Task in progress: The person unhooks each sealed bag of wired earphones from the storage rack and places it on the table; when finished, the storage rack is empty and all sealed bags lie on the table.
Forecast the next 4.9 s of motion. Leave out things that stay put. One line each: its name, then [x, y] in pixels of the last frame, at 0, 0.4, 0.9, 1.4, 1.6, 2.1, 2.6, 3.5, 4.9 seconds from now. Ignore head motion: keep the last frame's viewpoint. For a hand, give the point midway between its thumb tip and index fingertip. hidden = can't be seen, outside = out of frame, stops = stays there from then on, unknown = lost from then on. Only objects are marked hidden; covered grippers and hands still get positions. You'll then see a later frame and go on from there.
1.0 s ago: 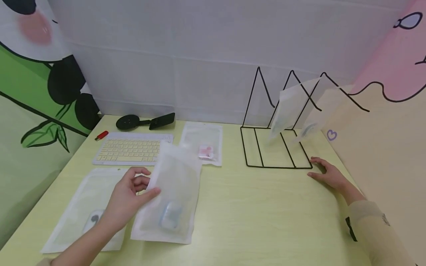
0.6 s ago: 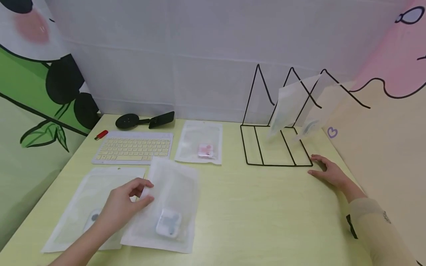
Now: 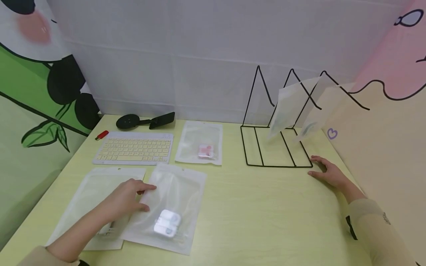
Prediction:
left hand: [149, 198] [149, 202] [155, 190] [203, 152] [220, 146] [239, 145] [239, 156] [241, 152] unknown

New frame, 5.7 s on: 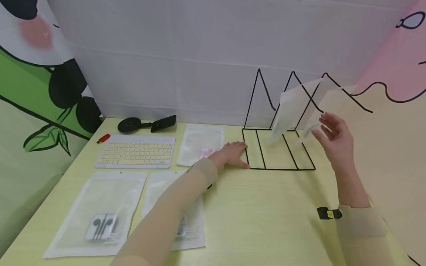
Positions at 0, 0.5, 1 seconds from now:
right hand: [310, 124] [324, 92] unknown

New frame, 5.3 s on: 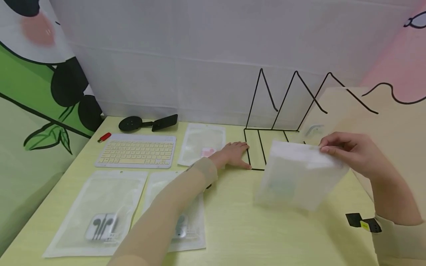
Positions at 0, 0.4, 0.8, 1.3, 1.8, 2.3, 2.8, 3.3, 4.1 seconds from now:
sealed bag of light blue earphones: [301, 176] [283, 207] [264, 222] [250, 224] [246, 224] [245, 224] [240, 218] stops
right hand: [316, 150] [291, 175] [265, 178] [248, 181] [243, 181] [243, 196] [241, 194] [266, 169] [337, 122]

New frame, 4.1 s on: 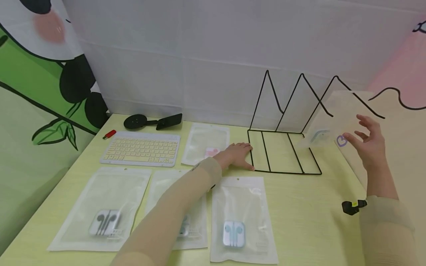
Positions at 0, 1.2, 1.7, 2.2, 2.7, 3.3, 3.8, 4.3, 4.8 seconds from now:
sealed bag of light blue earphones: [336, 118] [332, 117] [334, 123] [341, 129] [349, 137] [360, 146] [372, 155] [376, 157] [370, 162]
right hand: [342, 126] [345, 119] [344, 121] [354, 125] [362, 131] [372, 137] [385, 144] [390, 150] [381, 153]

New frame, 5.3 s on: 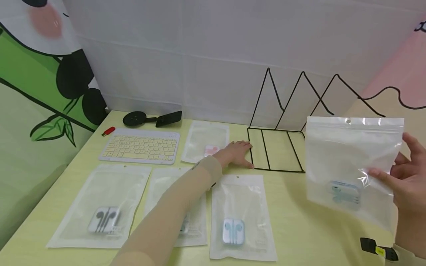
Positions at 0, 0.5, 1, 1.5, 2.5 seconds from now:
sealed bag of light blue earphones: [353, 168] [336, 180] [321, 197] [317, 207] [303, 217]
right hand: [375, 151] [359, 162] [337, 174] [330, 180] [303, 194]

